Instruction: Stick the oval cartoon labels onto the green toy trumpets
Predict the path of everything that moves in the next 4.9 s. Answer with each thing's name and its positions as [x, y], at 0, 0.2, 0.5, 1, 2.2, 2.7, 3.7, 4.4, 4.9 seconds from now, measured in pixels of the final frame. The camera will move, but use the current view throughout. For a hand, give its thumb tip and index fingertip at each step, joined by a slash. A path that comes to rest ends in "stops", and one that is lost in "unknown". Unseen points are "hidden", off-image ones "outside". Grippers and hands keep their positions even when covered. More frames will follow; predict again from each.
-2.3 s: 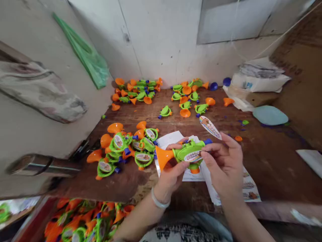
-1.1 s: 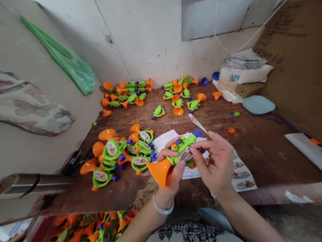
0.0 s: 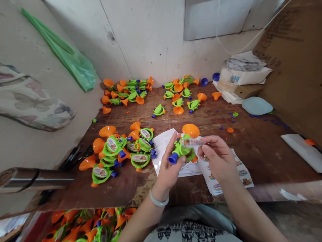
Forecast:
oval cartoon label: [193, 143] [191, 154] [189, 153] [188, 152] [189, 151] [189, 152] hidden hidden hidden
bunch of labelled toy trumpets: [118, 153] [118, 153] [118, 153] [118, 153] [118, 153] [118, 153] [114, 156] outside outside
left hand: [186, 156]/[176, 135] [186, 159]/[178, 136] [186, 163]/[181, 139] [186, 161]/[181, 138] [187, 157]/[182, 140] [187, 158]/[181, 140] [74, 156]/[90, 152] unknown
right hand: [202, 146]/[201, 143] [196, 145]/[198, 147] [195, 146]/[196, 147] [195, 144]/[196, 145] [196, 144]/[196, 145] [193, 144]/[193, 144] [137, 150]/[140, 129] outside/[86, 206] [122, 237]/[114, 218]

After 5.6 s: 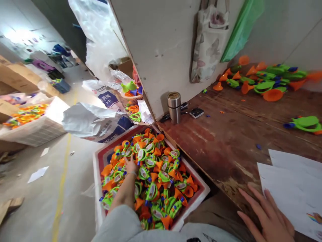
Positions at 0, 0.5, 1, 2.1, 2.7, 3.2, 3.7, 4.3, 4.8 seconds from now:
bunch of labelled toy trumpets: [144, 165] [145, 171] [167, 167] hidden hidden hidden hidden hidden hidden
nearly empty label sheet: [292, 198] [292, 198] [292, 198] outside outside outside outside outside outside
oval cartoon label: [315, 218] [315, 218] [315, 218] outside outside outside outside outside outside
left hand: [140, 155]/[134, 152] [148, 163]/[141, 158] unknown
right hand: [244, 211]/[240, 192] [240, 206]/[237, 187] outside/[321, 214] outside outside outside outside unknown

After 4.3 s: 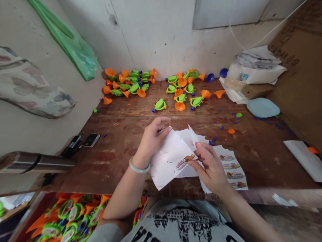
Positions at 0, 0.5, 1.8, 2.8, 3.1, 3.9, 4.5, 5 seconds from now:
green toy trumpet with orange bell: [197, 101] [197, 101] [197, 101] [189, 147] [180, 143] [183, 144] [178, 144] [179, 142]
nearly empty label sheet: [170, 158] [170, 157] [179, 156] [184, 165] stops
oval cartoon label: [193, 135] [190, 156] [217, 118] [216, 111] [235, 115] [217, 122] [210, 119] [208, 112]
oval cartoon label: [185, 161] [180, 159] [197, 126] [189, 122] [199, 146] [186, 149] [183, 147] [184, 144]
left hand: [170, 128]/[170, 122] [167, 128]/[168, 123] [188, 136]/[190, 133] [182, 139]/[186, 134] [177, 148]/[170, 131] [184, 156]/[176, 137] [180, 153]/[171, 140] [177, 145]/[172, 133]
right hand: [192, 161]/[196, 144] [194, 169]/[188, 164] [204, 141]/[205, 130] [205, 145]/[224, 115] [212, 141]/[240, 119] [198, 146]/[223, 127] [193, 141]/[215, 124] [197, 135]/[216, 115]

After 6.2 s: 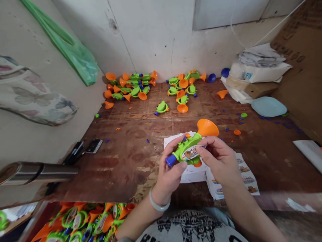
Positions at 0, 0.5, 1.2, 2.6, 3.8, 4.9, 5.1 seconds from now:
green toy trumpet with orange bell: [188, 148] [188, 147] [181, 151] [136, 153] stops
oval cartoon label: [192, 153] [192, 151] [185, 152] [136, 154] stops
bunch of unlabelled toy trumpets: [131, 87] [131, 87] [131, 87] [131, 87] [140, 82] [163, 84] [167, 90]
bunch of unlabelled toy trumpets: [182, 89] [182, 89] [182, 89] [182, 89] [181, 90] [177, 129] [177, 129]
left hand: [189, 164]/[183, 139] [189, 156]/[182, 139] [178, 158]/[173, 143] [200, 182]/[200, 153] [142, 86]/[137, 84] [155, 78]/[154, 78] [163, 81]/[162, 81]
right hand: [196, 148]/[199, 149] [195, 148]/[196, 149] [208, 138]/[232, 119] [241, 179]/[234, 178] [187, 72]/[191, 72] unknown

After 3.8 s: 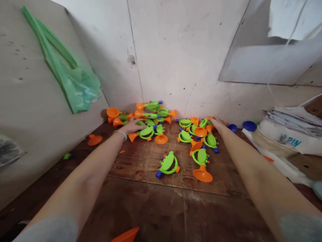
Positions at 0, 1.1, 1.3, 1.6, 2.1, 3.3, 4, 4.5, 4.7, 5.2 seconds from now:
bunch of unlabelled toy trumpets: [149, 121] [176, 127] [182, 137] [208, 158] [196, 167] stops
bunch of unlabelled toy trumpets: [197, 138] [192, 207] stops
green toy trumpet with orange bell: hidden [123, 119] [123, 119] [123, 119] [123, 119] [123, 119] [146, 144] hidden hidden hidden
green toy trumpet with orange bell: hidden [127, 118] [127, 118] [127, 118] [127, 118] [127, 118] [127, 118] [125, 119] [126, 120] [151, 136]
left hand: [149, 126]/[144, 122] [167, 118]/[166, 117] [179, 125]/[177, 124] [198, 159]/[202, 152] [130, 134]/[130, 130] [203, 234]/[202, 205] [117, 173]/[125, 169] [111, 111]/[109, 109] [117, 113]/[115, 112] [136, 139]/[141, 138]

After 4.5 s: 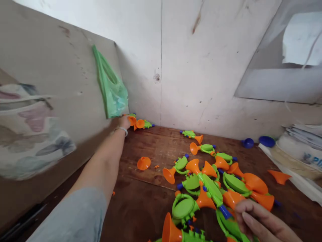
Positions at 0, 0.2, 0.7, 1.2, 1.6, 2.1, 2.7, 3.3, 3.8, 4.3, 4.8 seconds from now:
green toy trumpet with orange bell: [144, 124] [145, 125] [169, 142] [192, 134] [208, 159] hidden hidden hidden hidden hidden hidden
left hand: [136, 117]/[133, 116] [140, 119]/[138, 118] [159, 143]/[163, 143] [197, 133]/[194, 131] [202, 163]/[211, 163] outside outside unknown

